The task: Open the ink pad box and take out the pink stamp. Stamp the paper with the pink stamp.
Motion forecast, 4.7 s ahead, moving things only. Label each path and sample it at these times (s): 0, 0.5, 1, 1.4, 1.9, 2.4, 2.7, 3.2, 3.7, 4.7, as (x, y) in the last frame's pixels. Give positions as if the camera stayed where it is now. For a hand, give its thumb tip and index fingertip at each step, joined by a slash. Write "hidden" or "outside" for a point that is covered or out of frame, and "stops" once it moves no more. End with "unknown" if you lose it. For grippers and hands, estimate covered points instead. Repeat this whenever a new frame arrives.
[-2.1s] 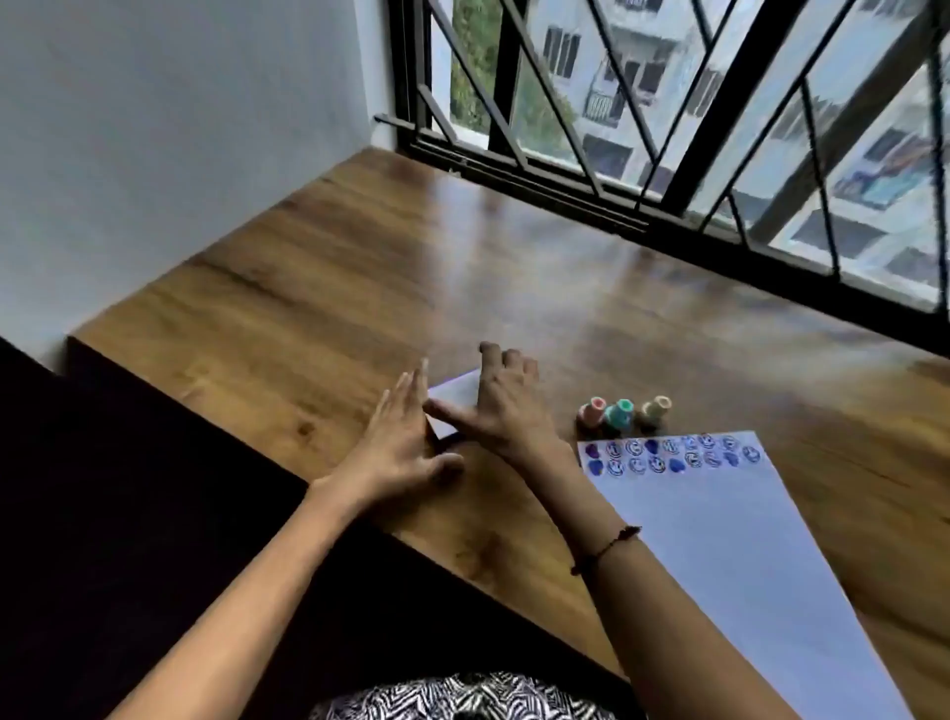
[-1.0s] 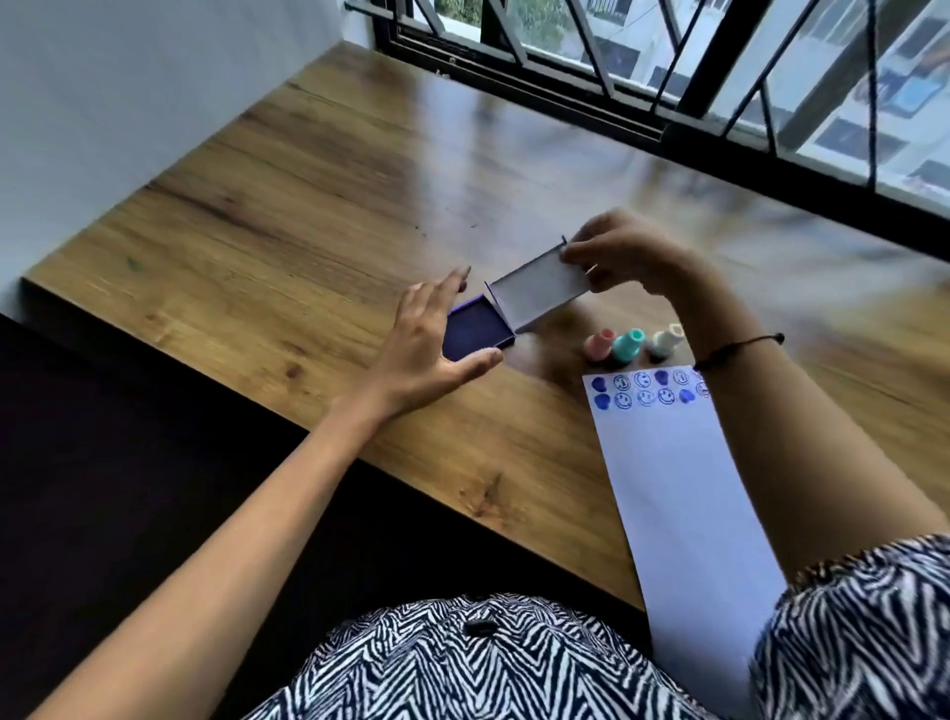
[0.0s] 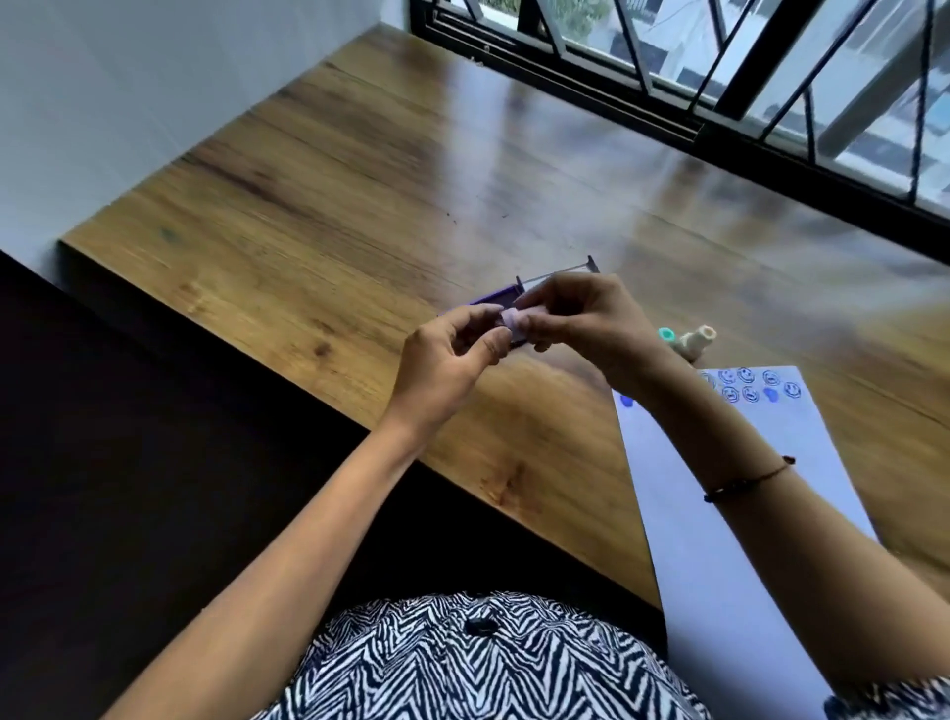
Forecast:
pink stamp: (524, 319) (514, 296) (508, 307) (507, 302) (679, 368) (660, 426) (653, 428) hidden hidden (684, 410)
pink stamp cap: (508, 321) (436, 305) (444, 312) (449, 313) (570, 355) (619, 382) (617, 384) (617, 384) (618, 383) (657, 402)
left hand: (513, 332)/(514, 309) (441, 307)/(442, 297) (452, 313)/(451, 302) (452, 314)/(451, 298) (561, 367)/(570, 346) (620, 382)/(621, 379) (619, 383)/(622, 379) (618, 383)/(621, 380) (620, 383)/(620, 381) (652, 411)/(667, 376)
right hand: (511, 321)/(513, 314) (519, 282)/(507, 285) (517, 294)/(507, 293) (516, 296)/(505, 288) (663, 363)/(667, 354) (659, 421)/(656, 417) (649, 420)/(648, 415) (649, 420)/(642, 411) (640, 419)/(633, 405) (674, 401)/(678, 395)

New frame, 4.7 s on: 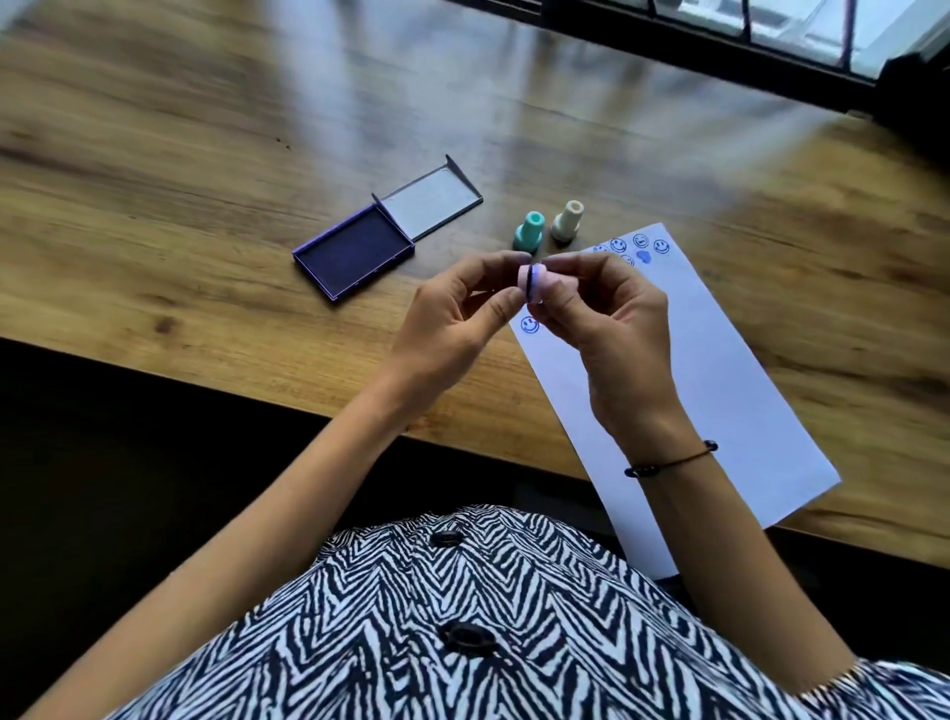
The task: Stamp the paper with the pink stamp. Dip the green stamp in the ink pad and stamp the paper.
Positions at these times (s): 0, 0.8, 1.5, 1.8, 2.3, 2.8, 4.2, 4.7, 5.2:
pink stamp: (549, 282) (555, 167) (543, 181) stops
green stamp: (528, 233) (528, 233) (528, 234) (507, 236) (417, 232) (364, 229) (550, 251) (561, 301) (549, 305)
green stamp cap: hidden hidden hidden hidden (402, 233) (281, 245) (477, 278) (513, 323) (510, 323)
left hand: (522, 293)/(529, 253) (501, 211)/(503, 191) (480, 233)/(490, 215) (470, 242)/(474, 217) (399, 244)/(400, 215) (285, 249)/(284, 244) (476, 287)/(471, 273) (516, 329)/(507, 308) (514, 325)/(507, 308)
right hand: (536, 274)/(540, 269) (550, 162)/(539, 151) (535, 232)/(514, 214) (514, 228)/(504, 220) (422, 216)/(419, 235) (377, 209)/(357, 206) (538, 252)/(532, 237) (566, 300)/(555, 288) (566, 301)/(554, 290)

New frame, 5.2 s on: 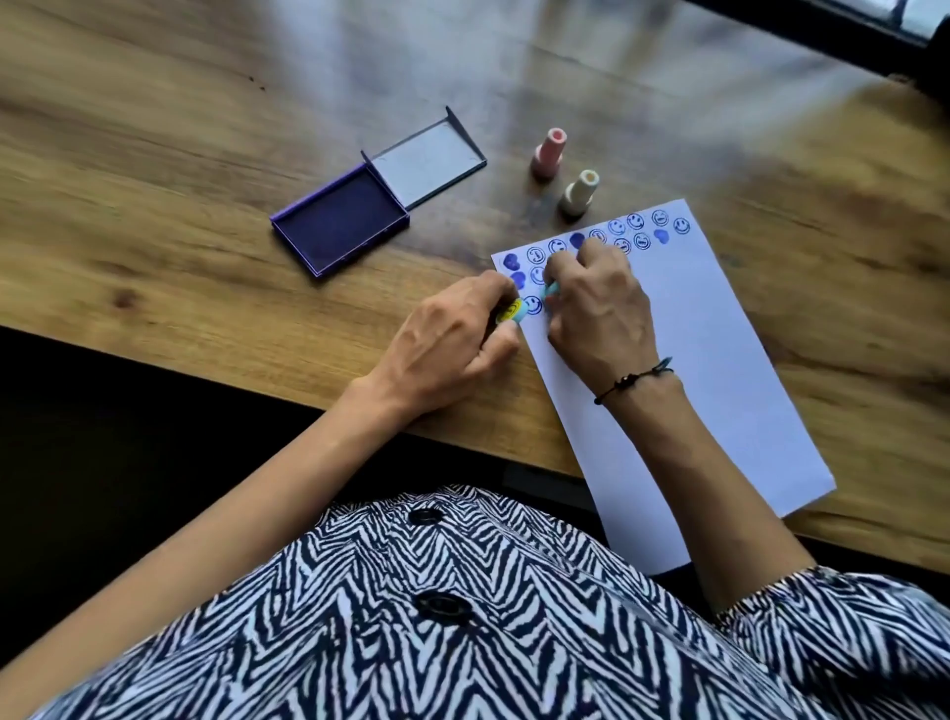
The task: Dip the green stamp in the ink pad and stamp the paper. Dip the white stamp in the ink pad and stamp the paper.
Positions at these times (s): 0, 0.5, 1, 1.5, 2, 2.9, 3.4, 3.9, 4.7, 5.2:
green stamp: (554, 288) (550, 289) (616, 284) (577, 283) (541, 234) (540, 182) stops
white stamp: (579, 193) (579, 193) (579, 193) (579, 193) (579, 193) (579, 193) (504, 208) (347, 214) (361, 210) (446, 162)
green stamp cap: (512, 310) (513, 311) (522, 288) (558, 284) (527, 234) hidden hidden hidden hidden hidden
white stamp cap: hidden hidden hidden hidden hidden hidden (486, 212) (323, 222) (342, 254) (418, 265)
left hand: (517, 316)/(509, 292) (521, 316)/(512, 293) (519, 298)/(517, 274) (556, 298)/(560, 278) (520, 244)/(512, 223) (504, 215)/(513, 182) (493, 219)/(497, 197) (327, 225)/(330, 221) (351, 252)/(346, 249) (425, 271)/(423, 255)
right hand: (573, 285)/(561, 271) (569, 291)/(553, 273) (607, 286)/(611, 272) (571, 283)/(573, 271) (534, 231)/(538, 226) (578, 165)/(594, 134) (516, 202)/(516, 201) (356, 192)/(338, 194) (363, 177)/(347, 179) (439, 166)/(428, 152)

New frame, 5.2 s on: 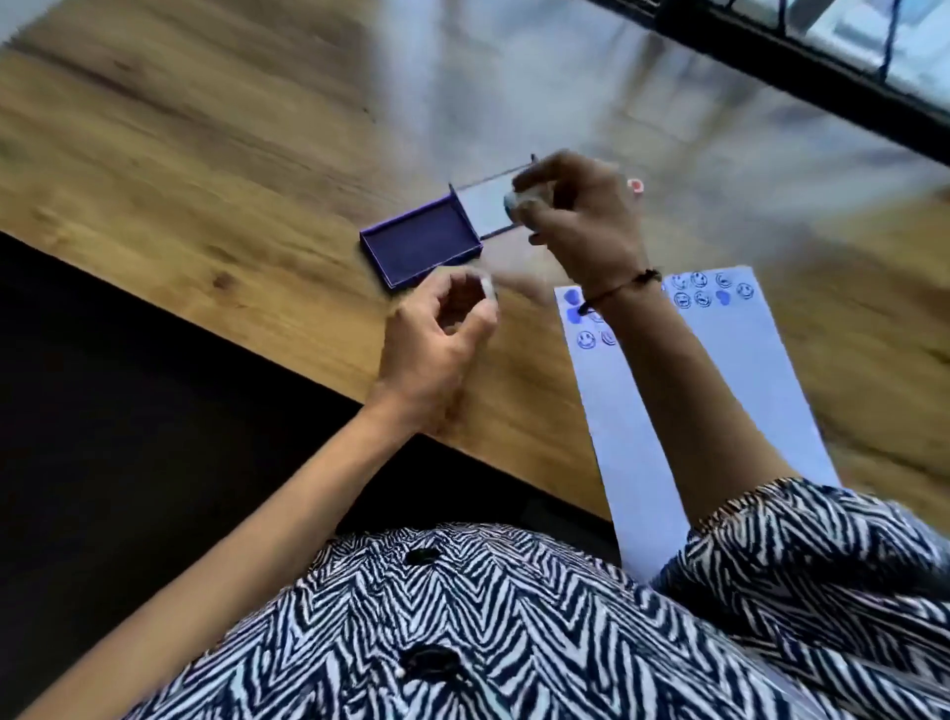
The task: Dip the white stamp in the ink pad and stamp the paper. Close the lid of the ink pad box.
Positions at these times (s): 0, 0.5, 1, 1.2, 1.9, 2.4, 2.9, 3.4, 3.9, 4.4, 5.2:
white stamp: (527, 203) (649, 324) (639, 327) (634, 329) (632, 329) (743, 320) (661, 354) (644, 336) (573, 258) (579, 247) (579, 247)
white stamp cap: (488, 291) (604, 383) (606, 380) (604, 379) (606, 379) (607, 379) (627, 341) (621, 331) hidden hidden hidden
left hand: (495, 297)/(494, 283) (607, 387)/(596, 368) (609, 386)/(598, 363) (605, 388)/(598, 363) (602, 384)/(597, 359) (609, 389)/(602, 357) (627, 349)/(642, 332) (613, 340)/(619, 311) (532, 232)/(534, 202) (525, 219)/(508, 180) (462, 214)/(459, 126)
right hand: (521, 206)/(513, 193) (647, 323)/(642, 309) (650, 319)/(644, 306) (647, 317)/(643, 309) (652, 319)/(641, 310) (744, 315)/(736, 299) (654, 343)/(660, 335) (629, 326)/(637, 324) (586, 231)/(573, 230) (646, 185)/(621, 164) (481, 157)/(477, 192)

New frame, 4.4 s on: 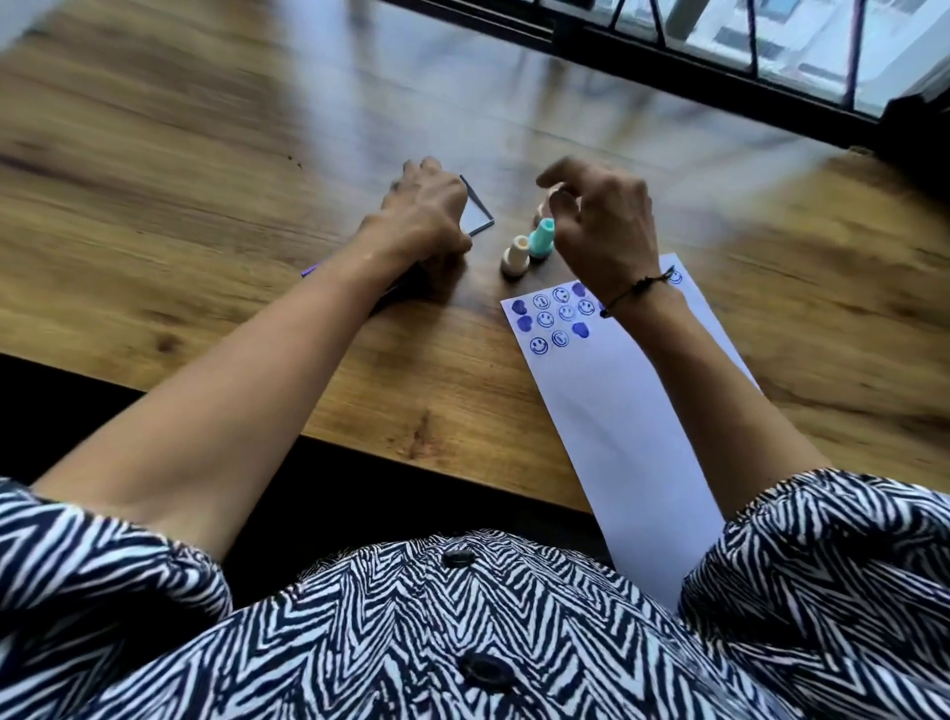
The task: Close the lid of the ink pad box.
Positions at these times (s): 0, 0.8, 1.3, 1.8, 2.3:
left hand: (461, 238)/(439, 204) (396, 242)/(379, 162) (361, 340)/(273, 232) (363, 346)/(275, 230) (369, 345)/(281, 225)
right hand: (562, 192)/(537, 176) (403, 187)/(407, 220) (340, 323)/(389, 250) (348, 318)/(391, 249) (320, 307)/(370, 233)

